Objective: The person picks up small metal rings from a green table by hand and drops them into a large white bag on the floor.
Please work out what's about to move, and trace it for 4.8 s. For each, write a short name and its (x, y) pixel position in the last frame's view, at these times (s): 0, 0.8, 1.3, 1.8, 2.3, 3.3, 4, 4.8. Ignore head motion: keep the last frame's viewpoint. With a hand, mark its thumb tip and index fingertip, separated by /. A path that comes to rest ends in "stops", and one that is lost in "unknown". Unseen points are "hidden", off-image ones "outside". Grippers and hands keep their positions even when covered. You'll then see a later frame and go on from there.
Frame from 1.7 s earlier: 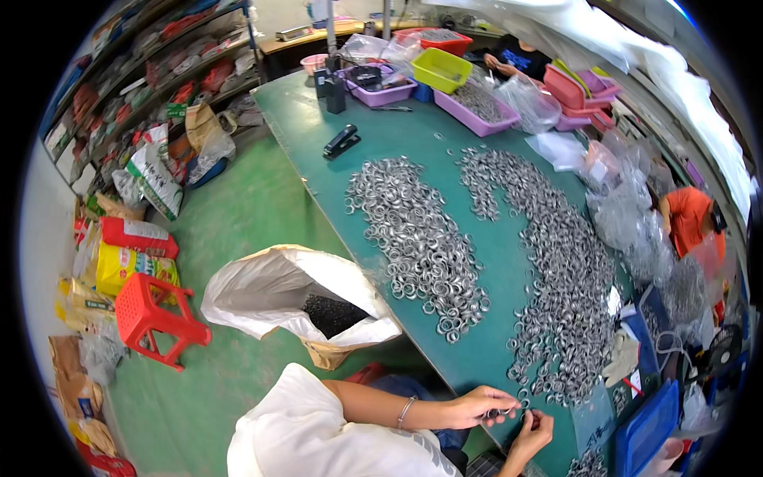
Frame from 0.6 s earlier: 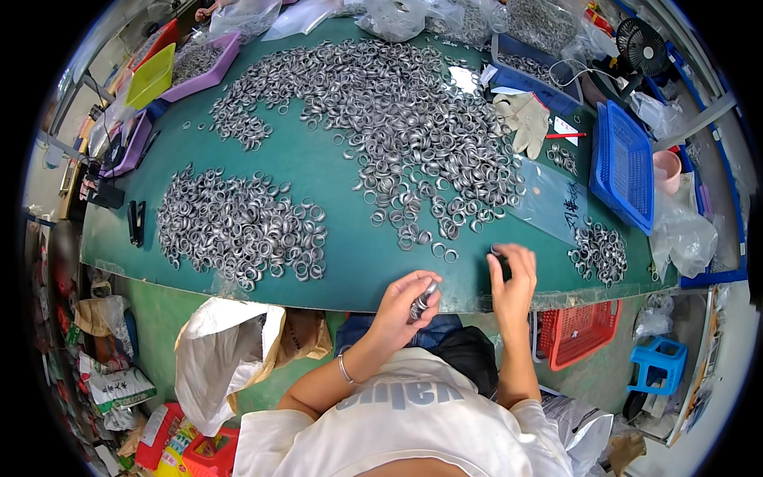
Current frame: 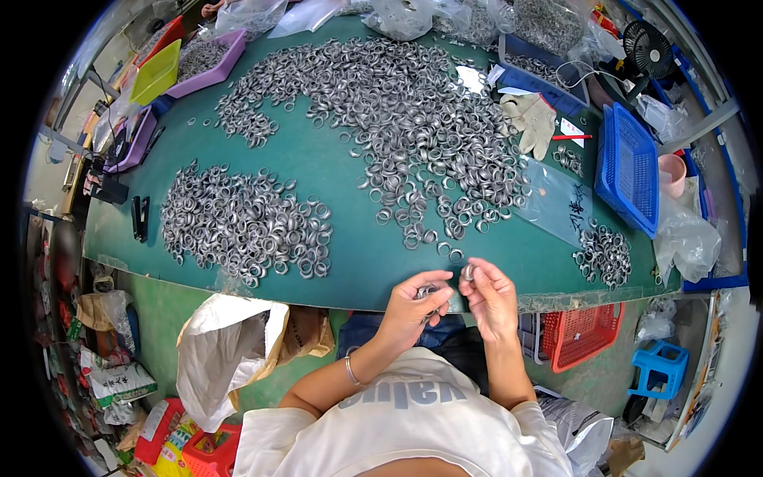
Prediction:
handful of metal rings: (426, 301) (425, 303) (422, 305) (413, 292) (409, 303) (431, 292) (425, 285) (406, 291)
small metal ring: hidden hidden hidden hidden hidden (459, 250) (451, 257) (433, 278)
left hand: (446, 292)/(448, 277) (429, 284)/(439, 275) (430, 281)/(443, 276) (430, 286)/(437, 272) (420, 279)/(428, 273) (432, 279)/(445, 262) (440, 270)/(448, 261) (429, 289)/(431, 274)
right hand: (477, 270)/(469, 261) (450, 268)/(456, 255) (459, 264)/(464, 257) (445, 276)/(449, 265) (447, 258)/(443, 261) (461, 249)/(462, 249) (457, 254)/(455, 264) (442, 276)/(434, 281)

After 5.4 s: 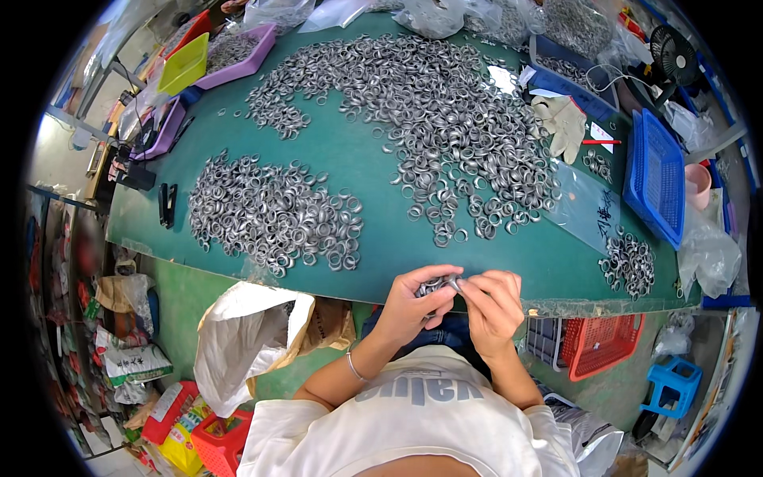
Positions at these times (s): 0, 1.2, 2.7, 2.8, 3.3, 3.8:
left hand: (451, 290)/(460, 269) (310, 219)/(301, 201) (321, 222)/(318, 211) (318, 224)/(316, 213) (444, 267)/(445, 235) (448, 282)/(461, 270)
right hand: (461, 293)/(460, 282) (488, 230)/(505, 200) (506, 237)/(505, 236) (510, 237)/(509, 230) (487, 258)/(485, 243) (464, 291)/(460, 282)

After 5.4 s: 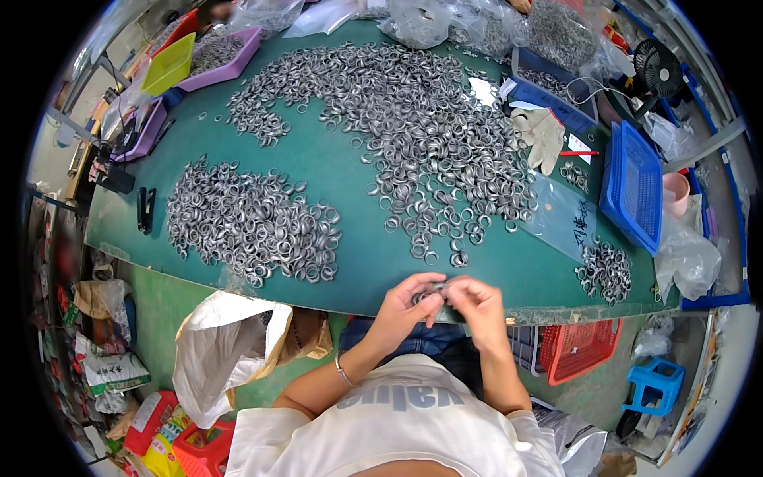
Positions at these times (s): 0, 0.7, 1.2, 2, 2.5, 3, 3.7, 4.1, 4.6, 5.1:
handful of metal rings: (423, 296) (429, 312) (420, 310) (419, 296) (423, 309) (424, 298) (422, 311) (421, 311) (426, 292) (420, 306)
right hand: (451, 289)/(444, 293) (449, 288)/(448, 287) (457, 270)/(464, 264) (464, 272)/(464, 270) (474, 233)/(479, 232) (447, 282)/(444, 289) (459, 259)/(456, 258) (479, 250)/(486, 245) (446, 288)/(441, 288) (480, 240)/(486, 231)

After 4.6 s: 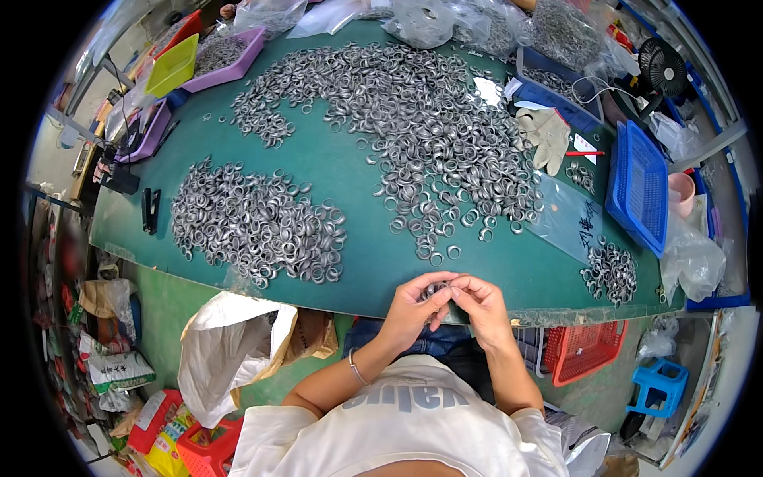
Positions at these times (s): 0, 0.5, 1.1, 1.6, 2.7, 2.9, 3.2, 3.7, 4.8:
handful of metal rings: (432, 293) (425, 307) (421, 305) (422, 289) (410, 299) (412, 301) (415, 299) (387, 290) hidden
left hand: (445, 287)/(453, 277) (436, 281)/(443, 278) (429, 288)/(437, 279) (438, 290)/(439, 273) (415, 283)/(424, 275) (415, 281)/(426, 273) (414, 276)/(426, 268) (395, 273)/(403, 264) (286, 224)/(284, 214)
right hand: (451, 290)/(446, 290) (485, 241)/(491, 232) (452, 264)/(458, 245) (443, 278)/(439, 283) (432, 255)/(437, 242) (433, 250)/(438, 249) (430, 285)/(435, 282) (482, 199)/(496, 173) (434, 283)/(442, 241)

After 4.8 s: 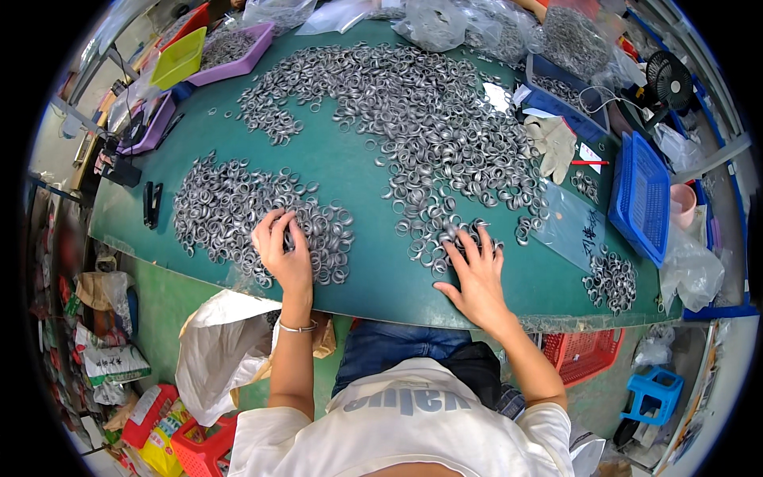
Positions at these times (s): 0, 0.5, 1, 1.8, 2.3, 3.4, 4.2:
handful of metal rings: hidden hidden hidden (421, 304) (420, 308) (428, 311) (440, 312)
left hand: (292, 223)/(291, 213) (289, 226)/(278, 210) (287, 234)/(280, 219) (428, 293)/(440, 288) (433, 296)/(443, 289) (444, 306)/(454, 295) (447, 300)/(456, 288)
right hand: (438, 287)/(448, 245) (459, 270)/(463, 251) (484, 258)/(487, 251) (480, 250)/(482, 245) (469, 279)/(470, 277) (487, 275)/(489, 273) (461, 295)/(465, 295)

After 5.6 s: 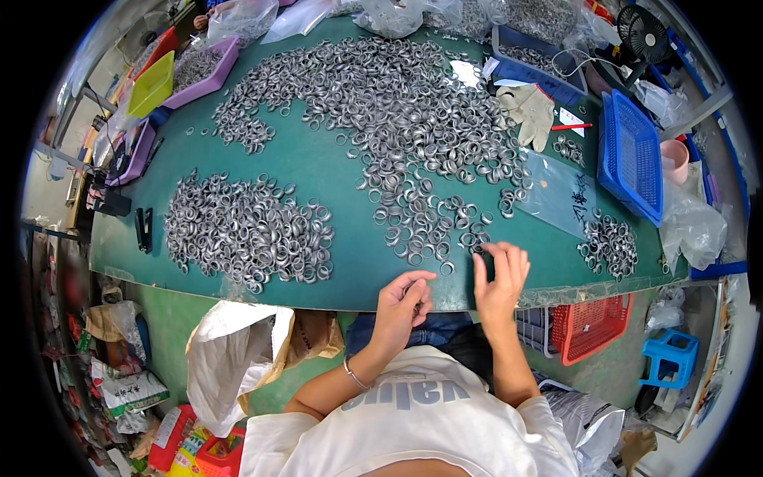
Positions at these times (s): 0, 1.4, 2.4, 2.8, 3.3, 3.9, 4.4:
handful of metal rings: (415, 302) (442, 298) (418, 300) (418, 300) (434, 284) (427, 296) (425, 298)
left hand: (424, 280)/(433, 277) (433, 274)/(452, 280) (425, 279)/(434, 274) (425, 281)/(434, 274) (442, 281)/(453, 272) (439, 285)/(448, 276) (437, 280)/(446, 276)
right hand: (477, 257)/(485, 249) (459, 293)/(447, 282) (532, 241)/(543, 230) (454, 250)/(459, 237) (446, 286)/(440, 280) (495, 241)/(497, 236) (477, 241)/(486, 239)

